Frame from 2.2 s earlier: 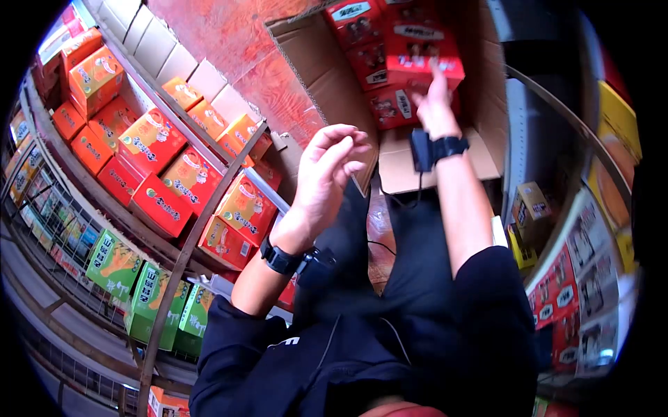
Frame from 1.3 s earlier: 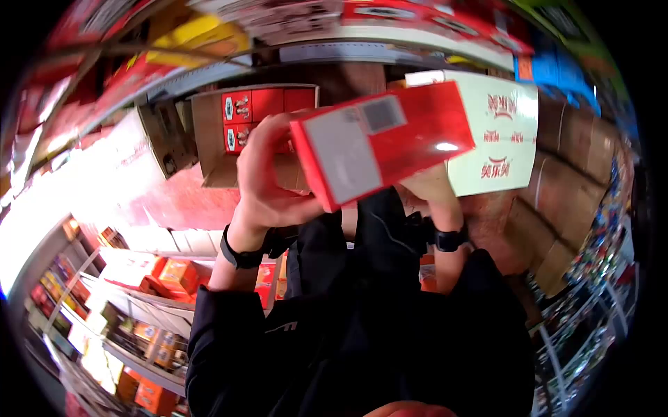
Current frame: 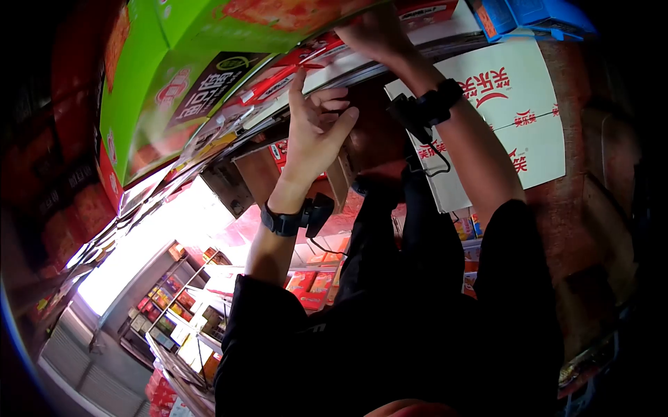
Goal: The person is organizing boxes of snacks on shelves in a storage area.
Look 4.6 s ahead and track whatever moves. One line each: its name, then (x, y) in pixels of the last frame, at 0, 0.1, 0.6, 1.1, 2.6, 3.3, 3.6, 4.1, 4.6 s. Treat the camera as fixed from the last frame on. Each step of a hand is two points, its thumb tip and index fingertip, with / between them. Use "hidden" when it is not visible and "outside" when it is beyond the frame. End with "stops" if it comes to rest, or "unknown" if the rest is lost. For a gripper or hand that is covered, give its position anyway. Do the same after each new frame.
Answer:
red snack box with cartoon figures: hidden hidden hidden hidden (322, 138) (321, 154) (322, 153) (308, 163) (268, 204)
left hand: (355, 115)/(302, 73) (357, 128)/(308, 81) (287, 200)/(280, 191) (266, 217)/(269, 214) (270, 221)/(267, 215) (271, 216)/(270, 211) (269, 213)/(267, 208) (276, 205)/(280, 201) (265, 206)/(270, 203)
right hand: (327, 6)/outside (339, 15)/outside (299, 206)/(297, 192) (274, 176)/(277, 176) (326, 156)/(327, 150) (320, 150)/(315, 138) (322, 154)/(316, 138) (313, 166)/(308, 155) (280, 226)/(271, 216)

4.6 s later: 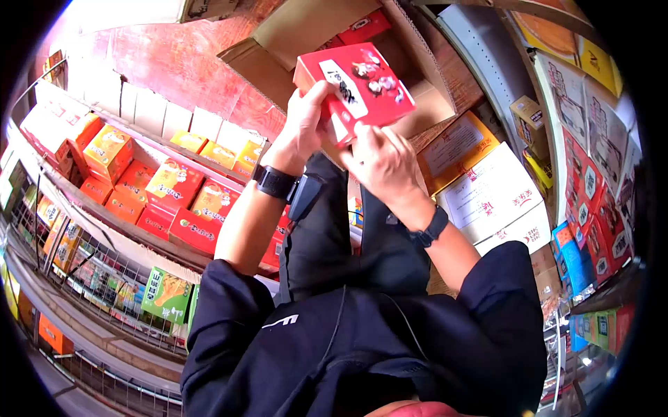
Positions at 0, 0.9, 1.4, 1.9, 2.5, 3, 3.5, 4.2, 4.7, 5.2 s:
red snack box with cartoon figures: (355, 89) (477, 336) (549, 309) (572, 287) hidden hidden hidden hidden hidden hidden
left hand: (335, 80)/(332, 77) (434, 366)/(520, 334) (545, 299)/(570, 296) (569, 288)/(593, 293) unknown
right hand: (349, 154)/(362, 127) (465, 333)/(499, 307) (542, 318)/(562, 302) (562, 288)/(569, 289) unknown

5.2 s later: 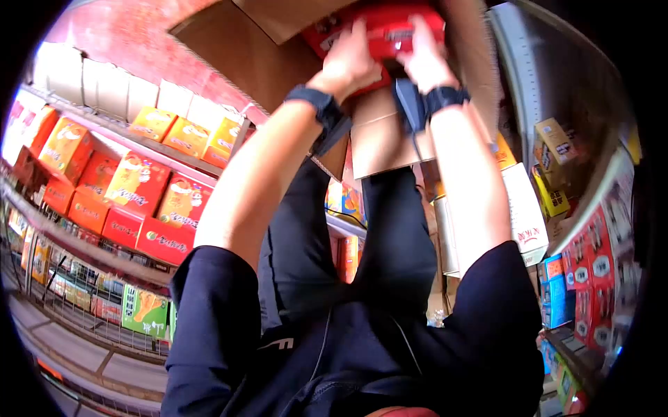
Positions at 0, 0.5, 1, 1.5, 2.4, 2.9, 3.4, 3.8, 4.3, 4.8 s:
red snack box with cartoon figures: (390, 31) (459, 404) outside (510, 377) (520, 347) (564, 306) (573, 270) (574, 267) hidden hidden
left hand: (380, 60)/(364, 20) outside unknown
right hand: (413, 18)/(415, 23) outside/(467, 411) outside (488, 395)/(510, 385) (517, 346)/(530, 344) (554, 323)/(561, 321) (574, 293)/(576, 285) (564, 286)/(566, 281) (518, 341)/(523, 332) outside

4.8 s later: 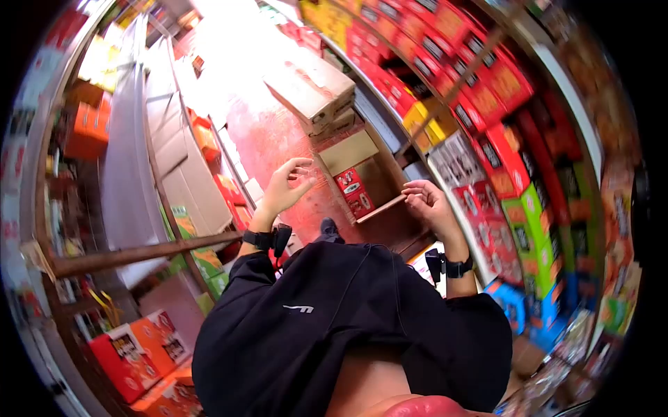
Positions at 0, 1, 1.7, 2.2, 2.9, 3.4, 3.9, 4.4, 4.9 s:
left hand: (314, 180)/(310, 163) (295, 283)/(275, 276) (266, 337)/(244, 333) (230, 204)/(217, 194) (243, 101)/(244, 87) (238, 90)/(240, 76) (217, 61)/(217, 51) (168, 58)/(165, 51) (146, 64)/(141, 62)

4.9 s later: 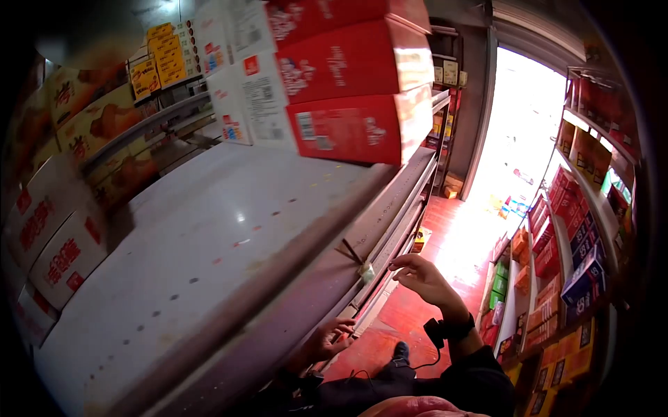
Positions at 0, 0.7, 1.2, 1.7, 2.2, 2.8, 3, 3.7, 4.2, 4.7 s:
white meat skewer snack box: hidden (418, 84) (418, 84) (418, 84) (418, 84) (424, 73) (427, 77) (414, 48) (392, 41) (396, 40)
left hand: (352, 340)/(355, 322) (426, 229)/(416, 211) (436, 196)/(428, 185) (473, 149)/(470, 141) (446, 74)/(437, 73) (432, 64)/(418, 68) (438, 57)/(423, 59) (441, 45)/(423, 50) (414, 64)/(409, 46) (408, 68)/(407, 47)
right hand: (401, 278)/(395, 263) (464, 205)/(461, 190) (464, 175)/(462, 165) (495, 149)/(490, 142) (446, 82)/(439, 75) (437, 74)/(426, 67) (441, 73)/(428, 61) (434, 42)/(423, 32) (416, 30)/(404, 22) (405, 42)/(395, 36)

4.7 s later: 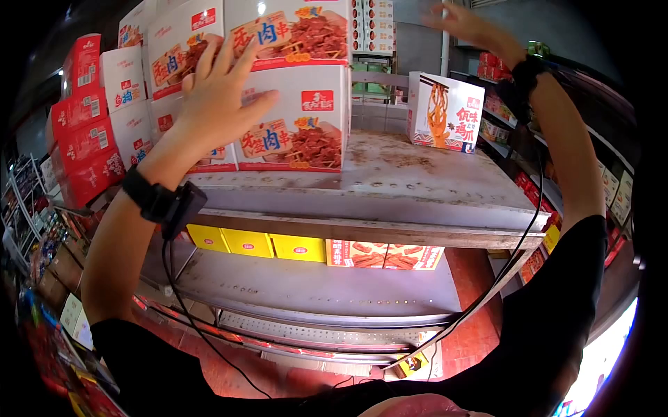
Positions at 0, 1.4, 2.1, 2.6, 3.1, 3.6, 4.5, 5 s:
white chicken feet snack box: (446, 113) outside outside outside hidden hidden hidden hidden
left hand: (270, 94)/(255, 41) (312, 94)/(309, 18) (219, 108)/(198, 50) (258, 117)/(243, 61) (269, 273)/(251, 172) (506, 354)/(506, 316) (538, 270)/(538, 263) (537, 234)/(537, 227)

